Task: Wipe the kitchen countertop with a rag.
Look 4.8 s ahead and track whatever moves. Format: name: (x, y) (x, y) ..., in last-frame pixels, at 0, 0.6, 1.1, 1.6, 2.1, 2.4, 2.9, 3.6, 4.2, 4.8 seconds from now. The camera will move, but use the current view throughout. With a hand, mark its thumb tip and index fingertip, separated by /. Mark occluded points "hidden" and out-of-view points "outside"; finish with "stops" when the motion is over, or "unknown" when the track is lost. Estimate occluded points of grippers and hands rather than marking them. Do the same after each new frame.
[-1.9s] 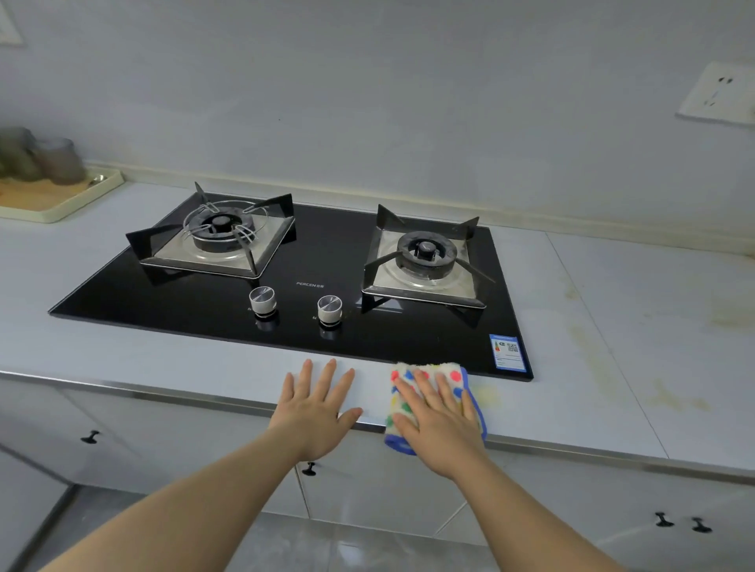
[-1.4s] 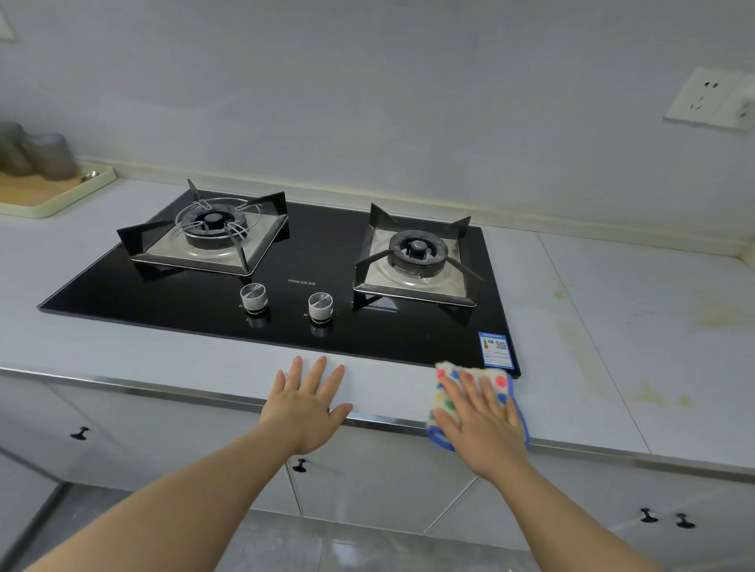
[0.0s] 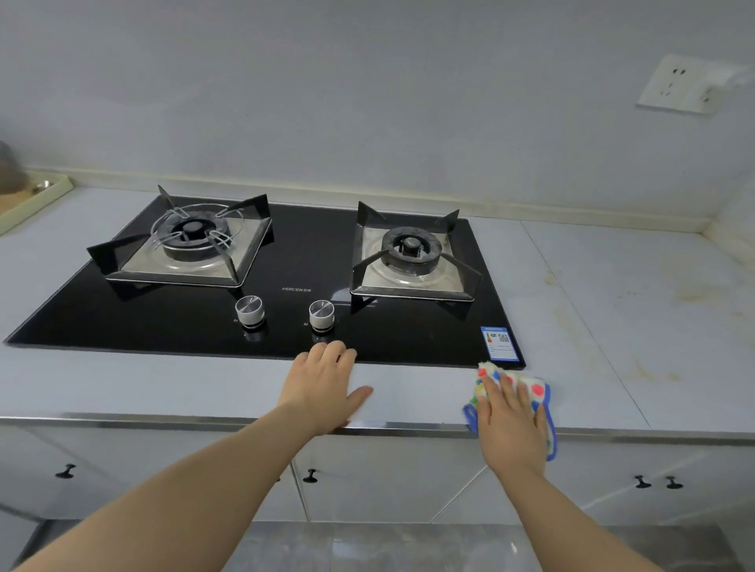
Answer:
polka-dot rag with blue trim: (512, 407) (525, 413) (619, 405) (626, 398) (623, 387) (665, 375) (606, 359) (572, 329) (596, 322) (636, 308)
left hand: (371, 378)/(356, 342) (454, 390)/(457, 349) (558, 367)/(543, 330) (567, 376)/(536, 338) (571, 398)/(531, 338) (573, 406)/(531, 338) (566, 404)/(532, 325) (539, 364)/(522, 298) (560, 344)/(530, 287) (569, 334)/(535, 277)
right hand: (482, 396)/(488, 365) (487, 401)/(507, 369) (585, 383)/(577, 379) (598, 382)/(577, 377) (599, 387)/(572, 355) (628, 362)/(631, 340) (571, 351)/(569, 329) (546, 332)/(543, 316) (571, 326)/(565, 308) (609, 304)/(595, 290)

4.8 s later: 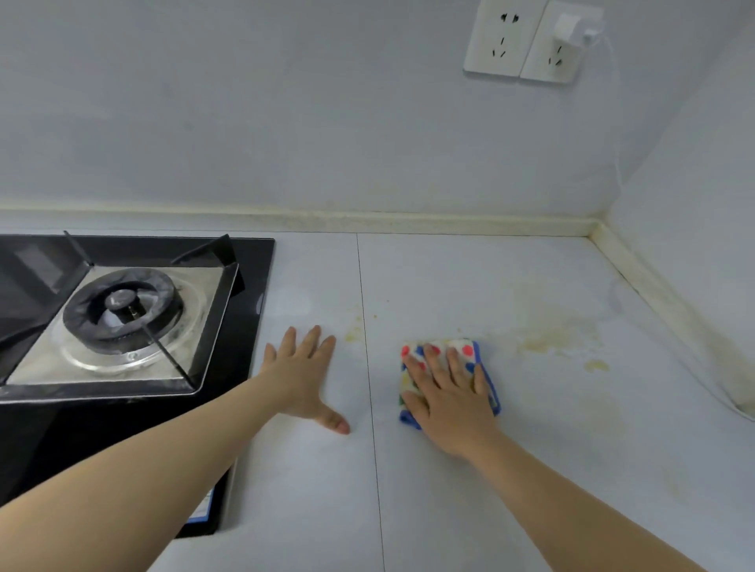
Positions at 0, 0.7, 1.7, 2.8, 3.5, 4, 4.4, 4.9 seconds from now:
polka-dot rag with blue trim: (447, 381) (418, 376) (400, 324) (381, 297) (440, 352) (551, 368) (541, 369) (636, 426)
left hand: (348, 429)/(330, 330) (332, 419)/(332, 327) (325, 416)/(310, 316) (324, 417)/(310, 316) (382, 402)/(365, 313) (464, 403)/(447, 320) (462, 411)/(449, 324) (462, 409)/(449, 324)
right hand: (401, 384)/(409, 347) (384, 397)/(386, 369) (363, 323)/(367, 293) (352, 300)/(351, 277) (410, 352)/(409, 321) (516, 364)/(521, 330) (506, 368)/(508, 332) (590, 405)/(607, 375)

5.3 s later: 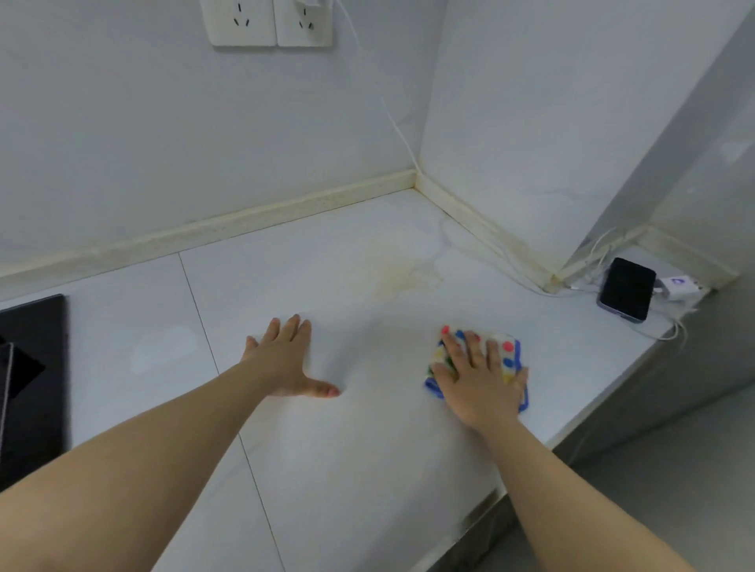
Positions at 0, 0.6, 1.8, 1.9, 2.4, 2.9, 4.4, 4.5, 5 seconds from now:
polka-dot rag with blue trim: (479, 366) (512, 398) (444, 324) (416, 319) (411, 293) (430, 275) (354, 268) (389, 255) (369, 252)
left hand: (338, 390)/(305, 315) (339, 388)/(307, 316) (353, 345)/(325, 288) (356, 347)/(331, 281) (351, 339)/(335, 274) (350, 340)/(335, 274) (322, 336)/(306, 268) (323, 336)/(303, 267) (323, 335)/(295, 266)
right hand: (440, 359)/(449, 325) (471, 384)/(489, 350) (410, 317)/(418, 289) (381, 322)/(384, 291) (384, 299)/(381, 271) (400, 277)/(403, 252) (327, 276)/(324, 250) (359, 260)/(362, 238) (345, 256)/(342, 235)

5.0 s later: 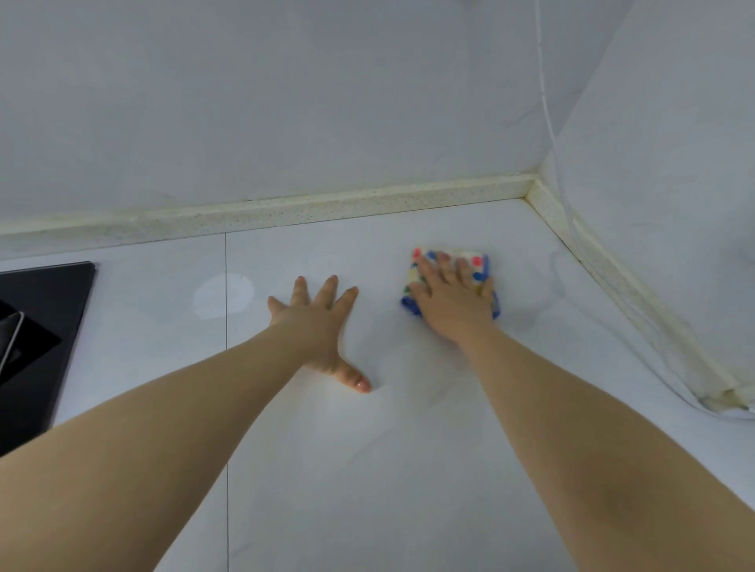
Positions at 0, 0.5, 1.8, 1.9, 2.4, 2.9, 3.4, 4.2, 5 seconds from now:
polka-dot rag with blue trim: (451, 282) (411, 300) (486, 418) (490, 426) (467, 419) (468, 415) (341, 465) outside hidden
left hand: (367, 389)/(353, 282) (366, 387)/(342, 281) (373, 481)/(362, 349) (372, 481)/(360, 351) (354, 497)/(351, 369) (309, 514)/(303, 386) (131, 546)/(139, 447) outside unknown
right hand: (418, 280)/(421, 250) (375, 306)/(374, 270) (440, 412)/(455, 360) (444, 427)/(451, 372) (420, 423)/(428, 368) (405, 424)/(424, 364) (292, 481)/(280, 417) outside unknown

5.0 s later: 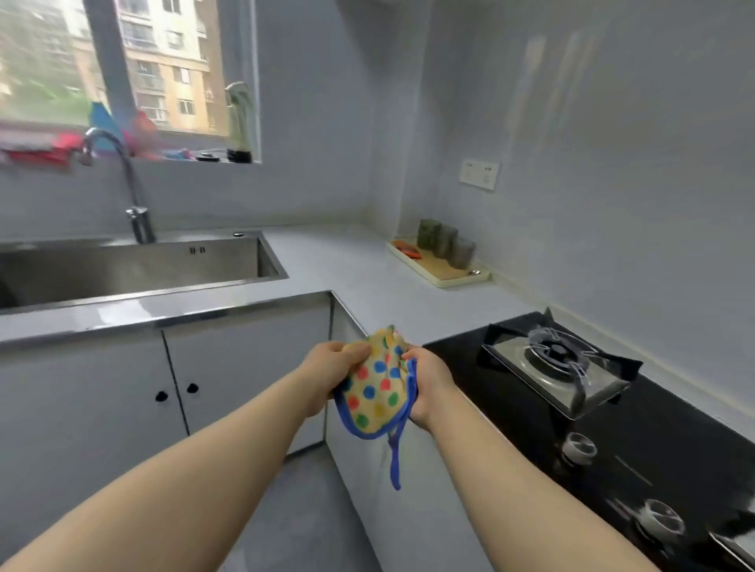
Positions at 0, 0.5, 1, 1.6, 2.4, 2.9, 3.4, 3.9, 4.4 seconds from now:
polka-dot rag with blue trim: (376, 387) (120, 311) (92, 248) (103, 239) (108, 234) (106, 241) (109, 236) (110, 239) (101, 242)
chrome faucet handle: (137, 213) (137, 213) (137, 213) (137, 213) (130, 205) stops
left hand: (370, 346)/(366, 356) (100, 280)/(97, 288) (71, 224)/(70, 228) (88, 222)/(94, 232) (94, 218)/(104, 228) (93, 220)/(103, 231) (102, 218)/(117, 233) (107, 224)/(109, 232) (96, 225)/(105, 238)
right hand: (386, 348)/(364, 354) (133, 279)/(115, 293) (122, 231)/(117, 237) (136, 213)/(137, 216) (131, 207)/(134, 214) (113, 229)/(100, 243) (107, 228)/(104, 228) (115, 227)/(117, 230) (97, 218)/(93, 225)

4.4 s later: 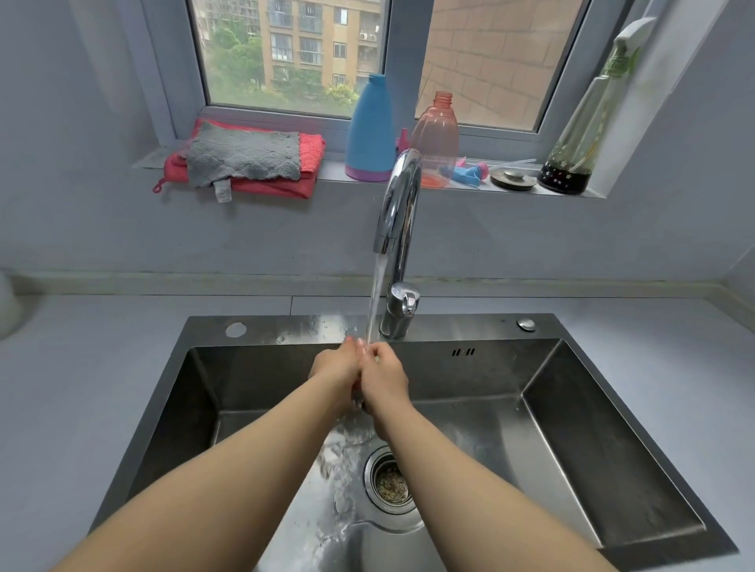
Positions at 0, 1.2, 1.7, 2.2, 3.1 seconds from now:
polka-dot rag with blue trim: (360, 387) (366, 386) (352, 393) (340, 407) (292, 328)
left hand: (347, 337)/(359, 362) (369, 342)/(363, 358) (346, 358)/(352, 362) (324, 364)/(335, 381) (304, 292)/(295, 287)
right hand: (360, 337)/(357, 361) (412, 310)/(403, 319) (339, 343)/(340, 351) (352, 361)/(343, 378) (307, 328)/(325, 300)

